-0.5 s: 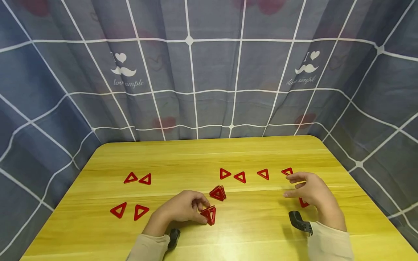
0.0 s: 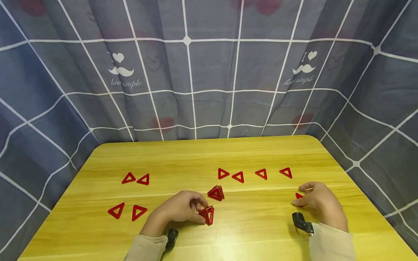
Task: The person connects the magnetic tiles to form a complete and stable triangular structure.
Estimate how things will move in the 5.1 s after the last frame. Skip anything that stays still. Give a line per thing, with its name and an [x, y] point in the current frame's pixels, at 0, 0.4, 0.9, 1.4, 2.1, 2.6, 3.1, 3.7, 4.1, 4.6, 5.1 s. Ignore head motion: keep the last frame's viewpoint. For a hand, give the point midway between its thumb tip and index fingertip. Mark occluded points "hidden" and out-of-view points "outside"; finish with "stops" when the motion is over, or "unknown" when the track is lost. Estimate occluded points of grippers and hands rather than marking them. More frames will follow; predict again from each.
red magnetic tile pyramid assembly: [208, 215] [207, 214] [209, 215] [209, 215] [209, 214] [210, 213] [210, 213] [209, 212] [209, 211] [206, 200] [203, 198]
red magnetic tile pyramid: [216, 194] [216, 194] [216, 194] [216, 194] [216, 194] [216, 194] [216, 194] [216, 194] [216, 194] [213, 186] [215, 185]
red triangular magnetic tile: [300, 198] [297, 197] [291, 197] [267, 192] [234, 200] [226, 204] [220, 207] [214, 210] [213, 208] hidden hidden
left hand: [205, 218] [204, 218] [205, 216] [204, 215] [203, 215] [204, 215] [204, 215] [204, 214] [203, 213] [200, 205] [187, 198]
right hand: [296, 199] [297, 202] [288, 200] [264, 196] [232, 206] [223, 210] [217, 214] [211, 215] [208, 213] [205, 204] [204, 201]

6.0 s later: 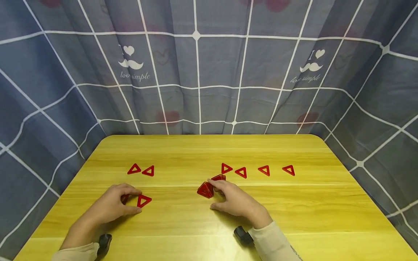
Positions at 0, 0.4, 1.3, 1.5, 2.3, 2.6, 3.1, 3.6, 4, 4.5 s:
red triangular magnetic tile: [144, 201] [154, 200] [211, 214] [214, 221] [215, 225] [215, 225] [217, 220] [217, 218] [218, 210] [218, 210]
red triangular magnetic tile: [242, 173] [242, 173] [242, 173] [242, 173] [242, 173] [242, 172] [243, 177] [234, 191] [226, 202] [222, 206]
left hand: [139, 204] [150, 203] [207, 218] [211, 225] [213, 228] [213, 228] [214, 223] [214, 220] [215, 213] [213, 215]
right hand: [207, 195] [207, 195] [220, 190] [231, 184] [238, 173] [239, 175] [240, 183] [233, 198] [226, 207] [222, 211]

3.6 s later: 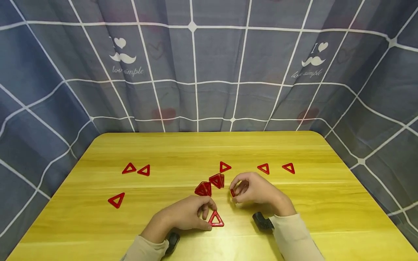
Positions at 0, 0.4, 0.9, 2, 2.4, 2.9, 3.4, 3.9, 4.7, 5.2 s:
red triangular magnetic tile: [216, 220] [216, 212] stops
red triangular magnetic tile: [233, 192] [225, 204] [221, 209] stops
red triangular magnetic tile: [117, 200] [117, 200] [117, 200] [117, 200] [117, 200] [118, 200] [141, 196] [193, 203] [213, 208] [212, 208]
left hand: [213, 222] [214, 215] [212, 217] [152, 200] [123, 200] [120, 202] [143, 201] [193, 208] [213, 214] [213, 213]
right hand: [232, 199] [225, 208] [221, 213] stops

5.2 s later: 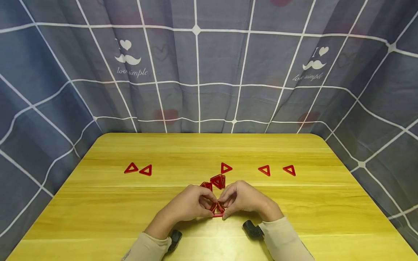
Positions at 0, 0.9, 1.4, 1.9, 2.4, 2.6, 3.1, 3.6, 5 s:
red triangular magnetic tile: [265, 170] [265, 170] [265, 170] [265, 170] [265, 170] [265, 170] [265, 170] [264, 170] [239, 194]
right hand: [219, 213] [222, 212] [222, 215] [223, 214] [221, 210] [226, 203] [261, 174] [261, 172] [236, 195]

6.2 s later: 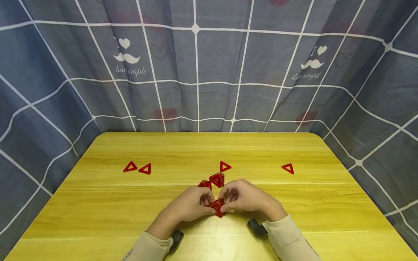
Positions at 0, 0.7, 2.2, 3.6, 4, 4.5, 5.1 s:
red triangular magnetic tile: [217, 208] [216, 197] [212, 194] stops
red triangular magnetic tile: [146, 169] [146, 169] hidden [154, 173] [171, 182] [202, 219] [202, 219]
left hand: [212, 211] [209, 202] [166, 174] [154, 176] [171, 187] [194, 216] [199, 221]
right hand: [219, 208] [218, 198] [213, 194] stops

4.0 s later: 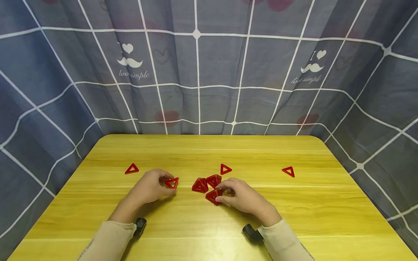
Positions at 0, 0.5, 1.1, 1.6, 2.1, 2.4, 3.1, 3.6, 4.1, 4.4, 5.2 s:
red triangular magnetic tile: [172, 183] [201, 220] [202, 220] [201, 221] [201, 221] [201, 221] [202, 222] [203, 221] stops
red triangular magnetic tile: [225, 169] [225, 169] [225, 169] [225, 169] [225, 169] [225, 169] [226, 169] [231, 170] [223, 193] [220, 206] [207, 216]
left hand: [172, 188] [195, 217] [199, 223] [199, 223] [198, 224] [198, 223] [199, 225] [201, 224] [201, 222] stops
right hand: [214, 197] [214, 196] [215, 197] [220, 192] [229, 178] [223, 170] [222, 173] [226, 173] [220, 193] [215, 207] [204, 220]

